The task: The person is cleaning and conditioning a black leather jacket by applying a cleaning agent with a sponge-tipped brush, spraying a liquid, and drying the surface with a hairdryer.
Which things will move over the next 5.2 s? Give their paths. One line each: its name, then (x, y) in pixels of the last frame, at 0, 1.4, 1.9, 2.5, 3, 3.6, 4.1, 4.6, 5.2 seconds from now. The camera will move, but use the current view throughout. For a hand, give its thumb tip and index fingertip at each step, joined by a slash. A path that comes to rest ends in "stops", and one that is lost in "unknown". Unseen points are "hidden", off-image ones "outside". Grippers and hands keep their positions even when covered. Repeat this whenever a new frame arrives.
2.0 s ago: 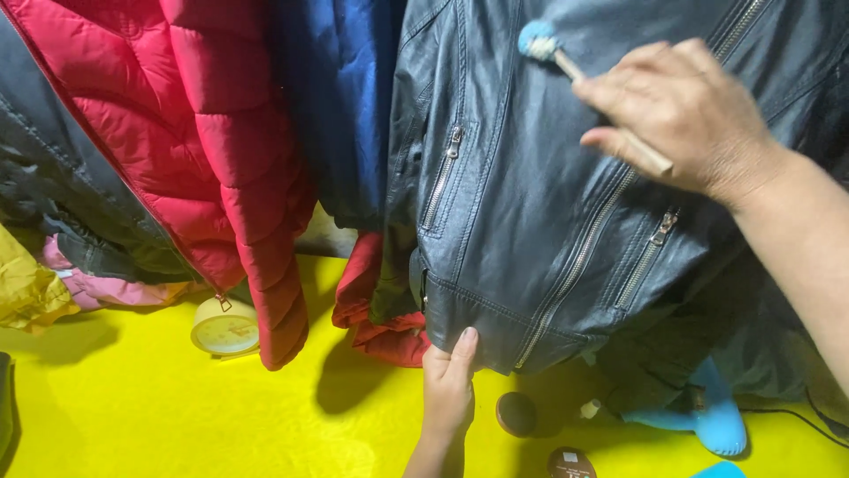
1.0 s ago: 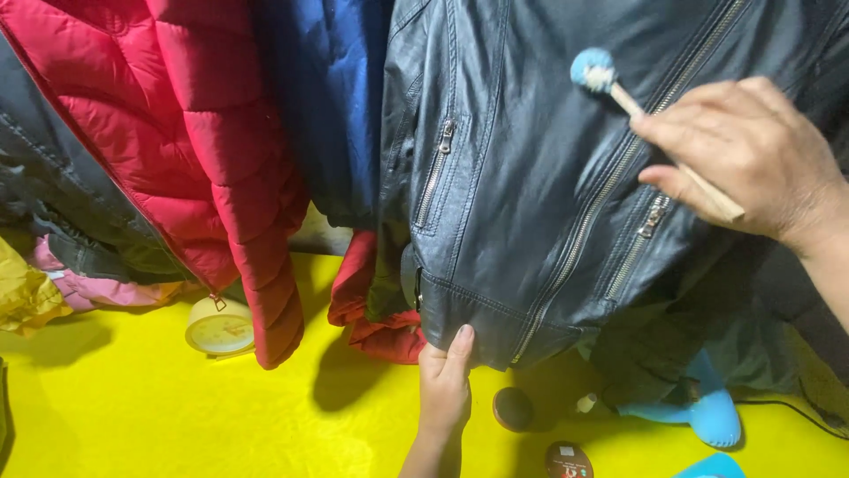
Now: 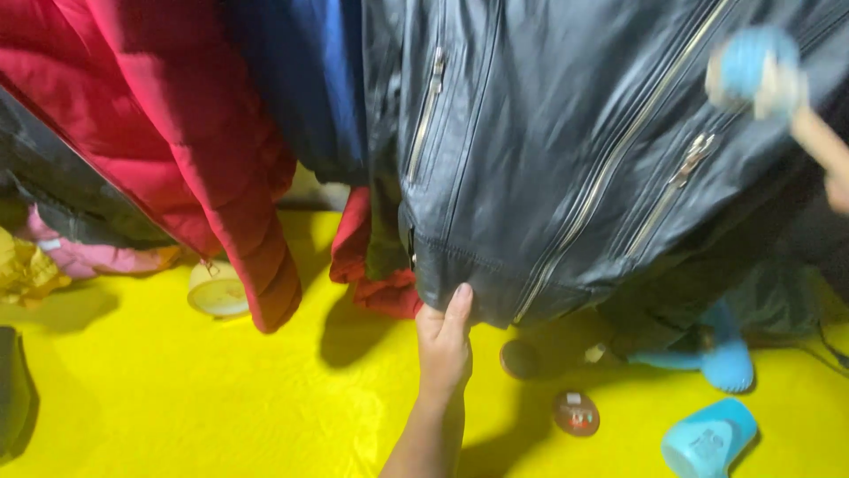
blue sponge-tipped wooden brush: (816, 135) (534, 396) (537, 396) (699, 374) (667, 127) (599, 94) (577, 61) (694, 64) (539, 406)
black leather jacket: (564, 133) (518, 241) (516, 231) (560, 126) (567, 105) (563, 113) (561, 116) (566, 115) (518, 240)
left hand: (463, 284)/(478, 268) (463, 296)/(458, 265) (464, 291)/(462, 265) (467, 280)/(479, 264) (461, 285)/(476, 266) (461, 286)/(478, 269) (462, 287)/(477, 269) (465, 286)/(478, 268) (463, 288)/(462, 266)
right hand: (683, 134)/(673, 78) (532, 421)/(532, 394) (534, 423)/(534, 395) (694, 382)/(675, 357) (653, 188)/(659, 141) (602, 141)/(600, 97) (586, 100)/(586, 56) (681, 150)/(679, 94) (544, 444)/(534, 418)

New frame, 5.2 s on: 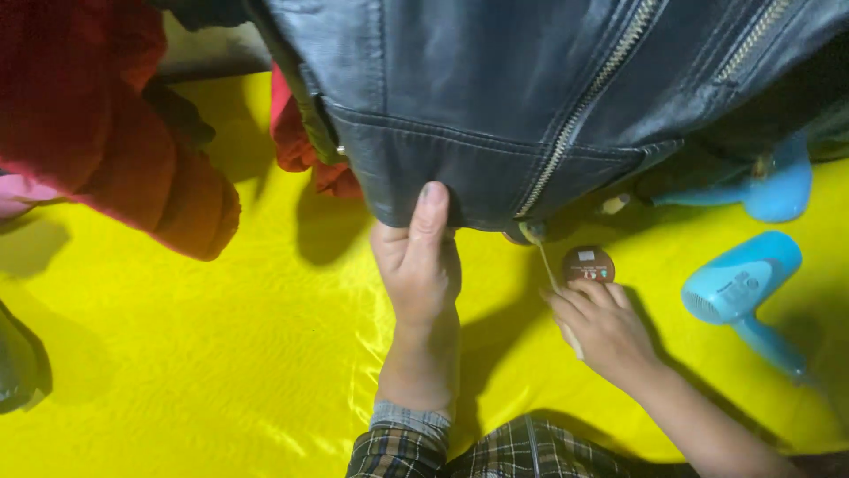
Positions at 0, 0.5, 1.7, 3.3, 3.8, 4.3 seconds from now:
small clear spray bottle: (614, 204) (614, 204) outside hidden hidden hidden
black leather jacket: (517, 86) (523, 82) outside outside outside (539, 19)
left hand: (434, 187)/(429, 148) (434, 185)/(429, 144) (442, 180)/(445, 135) (442, 184)/(465, 150) (439, 187)/(464, 153) (435, 185)/(435, 142)
right hand: (558, 318)/(547, 294) (602, 257)/(614, 227) outside unknown

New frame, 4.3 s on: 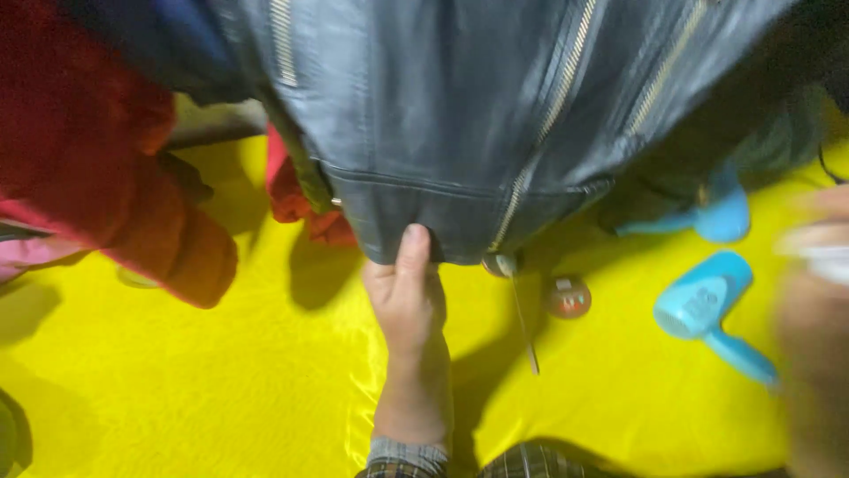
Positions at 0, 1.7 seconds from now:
black leather jacket: (478, 100) (460, 95)

